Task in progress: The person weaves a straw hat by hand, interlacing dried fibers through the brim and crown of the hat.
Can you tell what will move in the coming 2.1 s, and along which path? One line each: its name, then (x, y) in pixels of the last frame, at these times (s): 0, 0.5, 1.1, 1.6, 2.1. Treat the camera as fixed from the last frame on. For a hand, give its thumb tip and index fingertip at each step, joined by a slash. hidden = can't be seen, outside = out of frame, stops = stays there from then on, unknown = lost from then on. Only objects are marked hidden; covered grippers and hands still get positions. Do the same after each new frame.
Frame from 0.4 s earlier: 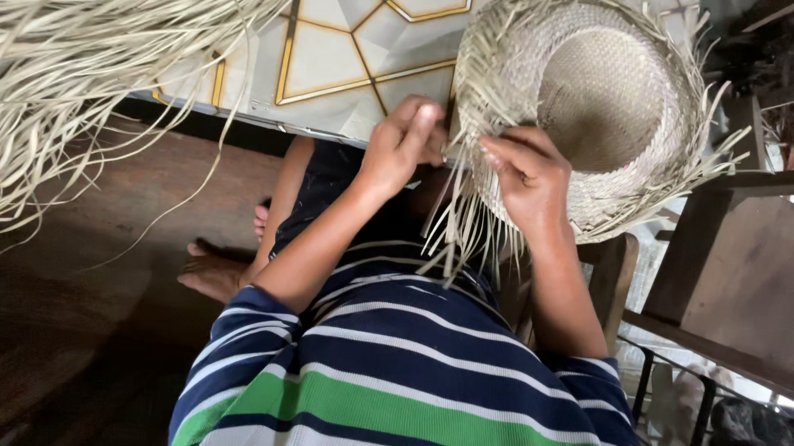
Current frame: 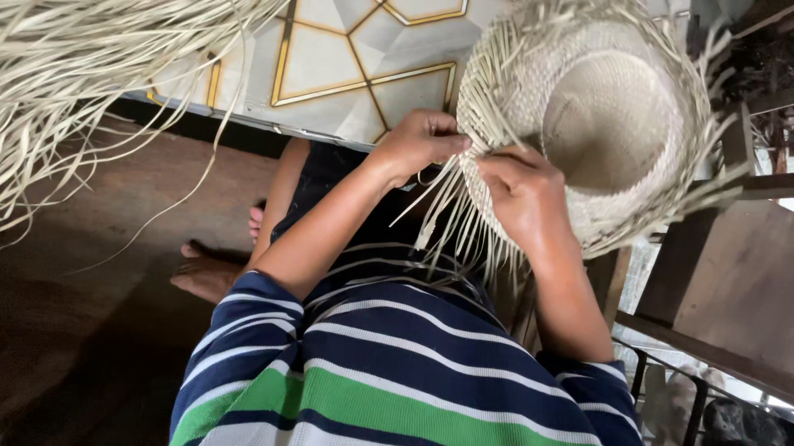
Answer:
left hand: (467, 138)/(461, 146) (351, 82)/(440, 81) (471, 156)/(475, 141) (464, 146)/(468, 140) (472, 143)/(476, 132)
right hand: (481, 163)/(474, 163) (495, 152)/(494, 141) (494, 151)/(496, 142) (493, 152)/(494, 143) (491, 156)/(490, 147)

